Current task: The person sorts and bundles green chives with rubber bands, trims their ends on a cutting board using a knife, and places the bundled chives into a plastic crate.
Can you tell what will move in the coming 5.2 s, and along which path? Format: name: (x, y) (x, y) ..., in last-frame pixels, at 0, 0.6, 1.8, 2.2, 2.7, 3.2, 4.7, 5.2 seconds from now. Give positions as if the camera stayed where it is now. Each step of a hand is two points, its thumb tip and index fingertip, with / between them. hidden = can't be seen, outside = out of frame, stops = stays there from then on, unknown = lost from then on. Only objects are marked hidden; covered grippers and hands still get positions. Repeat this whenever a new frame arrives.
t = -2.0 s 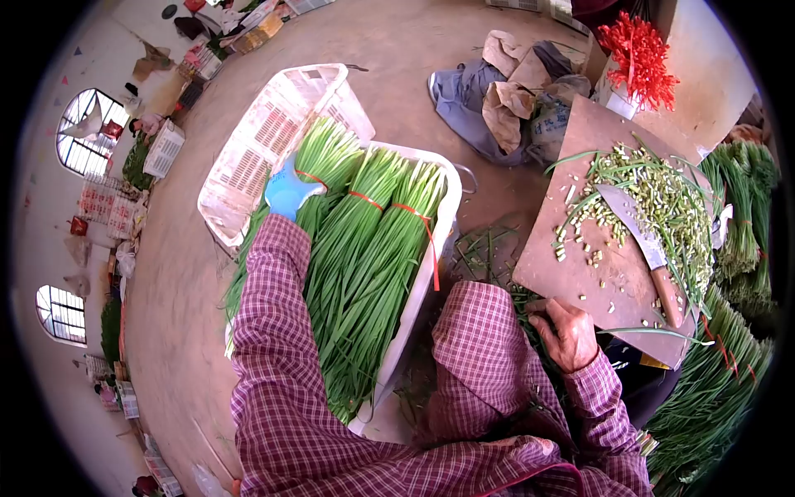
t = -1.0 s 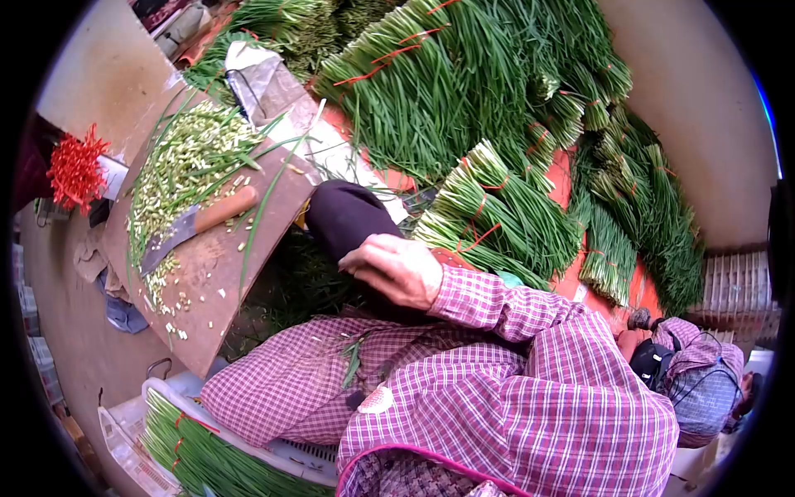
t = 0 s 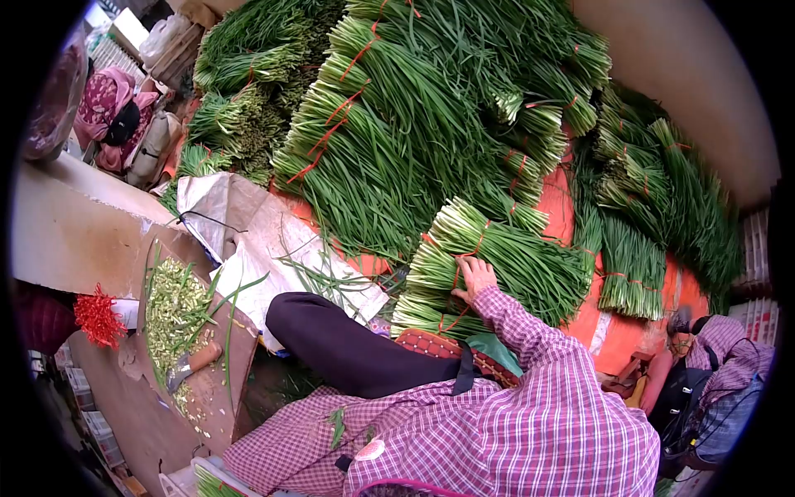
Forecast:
chive bundle with red band: hidden hidden (214, 219) (131, 464) outside (106, 415) (343, 265) (343, 265)
chive bundle with long-tailed red tie: hidden hidden (396, 130) (396, 130) (396, 130) (396, 130) (381, 109) (255, 170)
left hand: (197, 457)/(167, 460) (182, 447)/(148, 446) (189, 267)/(169, 226) (111, 468)/(101, 430) unknown
right hand: (456, 293)/(459, 256) (424, 164)/(438, 129) (280, 258)/(261, 188) (210, 470)/(162, 453) (249, 492)/(192, 479) (194, 439)/(103, 346) (376, 107)/(383, 74) (290, 182)/(278, 130)

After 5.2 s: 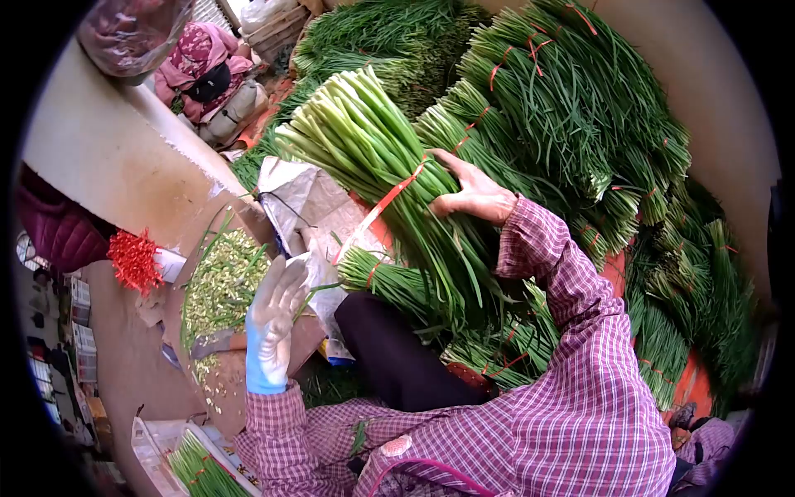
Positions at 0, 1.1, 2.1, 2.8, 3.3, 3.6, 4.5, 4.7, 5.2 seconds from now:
chive bundle with long-tailed red tie: (407, 193) outside (203, 448) (204, 444) (204, 442) (203, 439) (210, 426) (209, 425) (196, 457)
knife with wooden handle: (226, 342) (226, 342) (232, 336) (233, 366) (244, 383) (248, 380) (240, 361) (231, 347) (233, 329)
left hand: (278, 326)/(278, 259) outside/(129, 464) (219, 423)/(183, 397) (252, 389)/(193, 356) (239, 384)/(208, 367) (239, 383)/(209, 368) (239, 383)/(208, 366) (239, 383)/(209, 365) (233, 404)/(174, 381)
right hand: (433, 214)/(420, 155) (207, 489)/(205, 476) (249, 345)/(240, 326) (268, 391)/(271, 379) (279, 404)/(276, 391) (278, 399)/(279, 387) (260, 375)/(261, 362) (237, 360)/(242, 349) (257, 339)/(241, 314)

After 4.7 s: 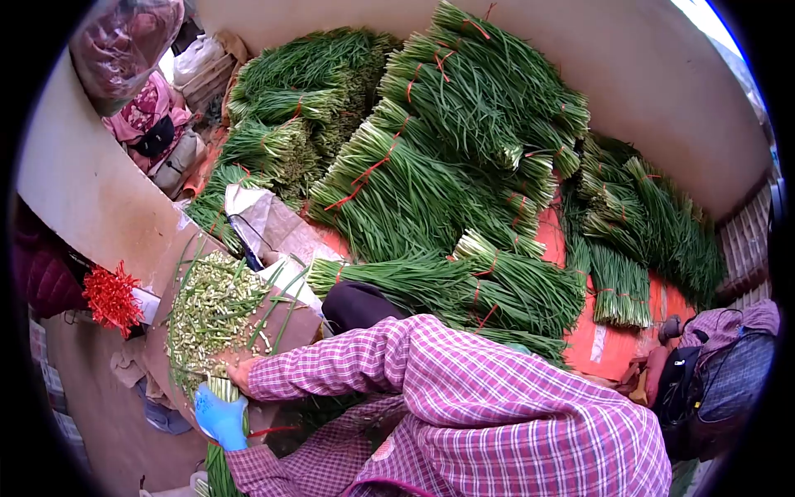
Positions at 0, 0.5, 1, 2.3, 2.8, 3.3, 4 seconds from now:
chive bundle with long-tailed red tie: (224, 447) (226, 469) (236, 474) outside outside outside outside
knife with wooden handle: (224, 370) (227, 339) (239, 346) stops
left hand: (242, 401)/(208, 388) (244, 413)/(179, 398) (262, 474)/(258, 446) outside outside outside outside
right hand: (234, 381)/(235, 370) (252, 343)/(233, 321) (248, 433)/(202, 445) outside (341, 454)/(314, 447) outside/(212, 480) (310, 494)/(305, 472)

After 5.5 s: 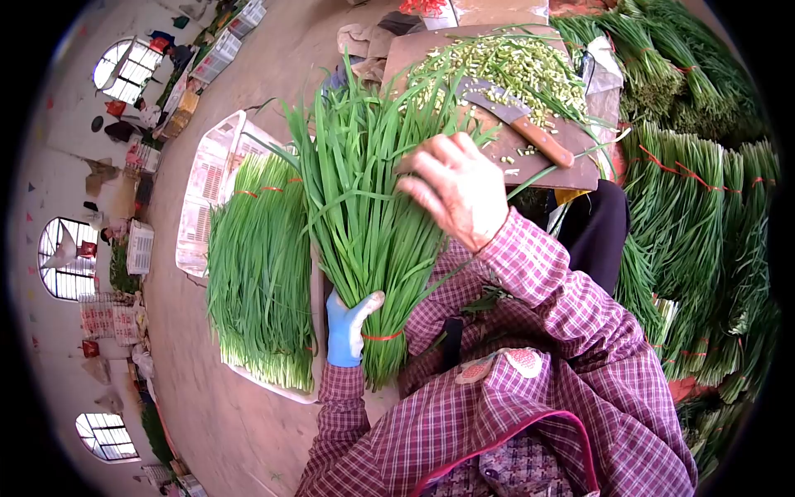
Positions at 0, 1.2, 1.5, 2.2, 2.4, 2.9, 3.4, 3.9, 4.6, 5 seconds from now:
chive bundle with long-tailed red tie: (373, 236) (355, 237) (354, 239) (354, 242) (354, 243) (355, 243) (355, 248) (351, 246) (352, 243) (350, 232)
left hand: (375, 293)/(369, 279) (348, 321)/(334, 295) (347, 323)/(332, 297) (345, 319)/(327, 294) (351, 320)/(330, 289) (358, 316)/(341, 293) (360, 319)/(339, 290) (352, 320)/(338, 294) stops
right hand: (410, 191)/(407, 169) (418, 185)/(427, 176) (404, 206)/(421, 195) (399, 214)/(409, 205) (402, 214)/(412, 208) (529, 105)/(500, 113) (408, 224)/(409, 212) (404, 233)/(406, 218) (386, 243)/(399, 230) (485, 133)/(483, 146)

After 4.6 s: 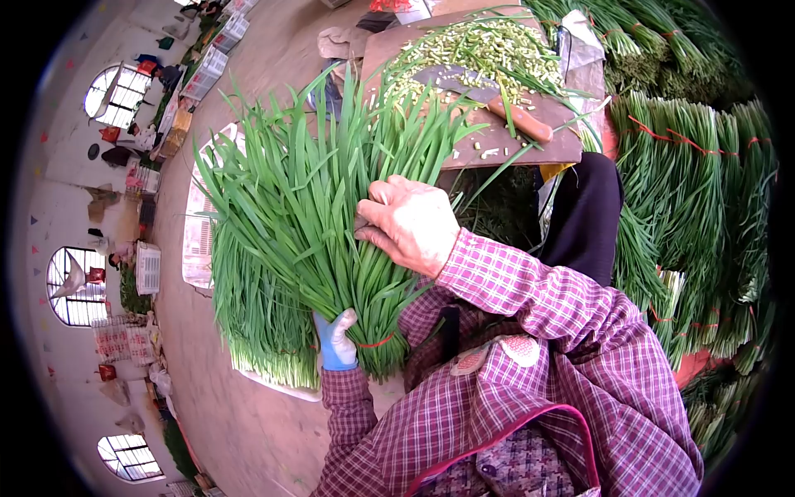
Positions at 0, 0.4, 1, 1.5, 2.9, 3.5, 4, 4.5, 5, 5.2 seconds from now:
left hand: (350, 312)/(331, 287) (349, 317)/(333, 293) (352, 323)/(319, 290) (353, 325)/(327, 293) (353, 324)/(329, 292) (348, 327)/(324, 292) (334, 324)/(294, 297) (339, 325)/(320, 295) (339, 324)/(325, 297) (342, 324)/(325, 300)
right hand: (364, 233)/(374, 220) (443, 114)/(447, 128) (428, 96)/(441, 84) (437, 152)/(433, 117) (441, 147)/(438, 124) (429, 155)/(431, 139) (417, 172)/(427, 156) (424, 170)/(449, 170) (544, 81)/(523, 97) (529, 86)/(518, 70)

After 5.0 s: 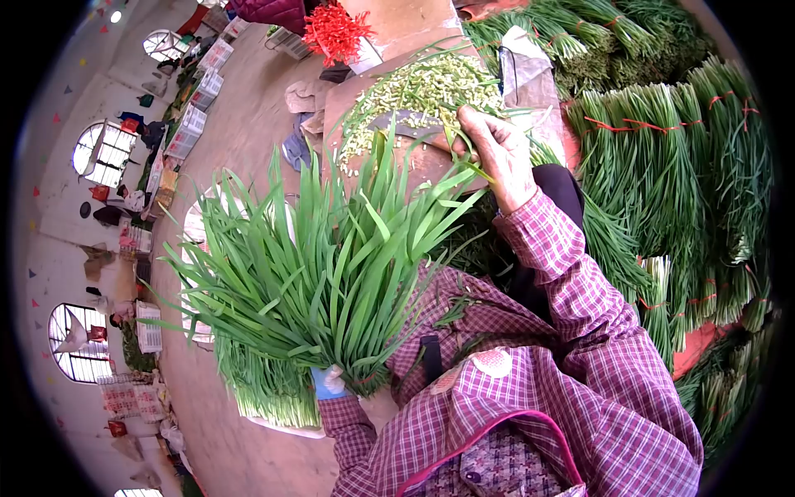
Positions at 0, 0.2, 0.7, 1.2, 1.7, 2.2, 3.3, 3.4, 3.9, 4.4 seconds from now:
chive bundle with long-tailed red tie: (323, 286) (324, 285) (328, 287) (330, 286) (332, 286) (317, 295) stops
right hand: (460, 116)/(446, 135) (449, 124)/(441, 110) (412, 120)/(428, 111) (407, 197)/(405, 181) (459, 101)/(448, 117) (400, 262)/(389, 251) (388, 235)/(397, 207) (390, 233)/(397, 208) (375, 228)/(396, 214) (365, 224)/(381, 231)

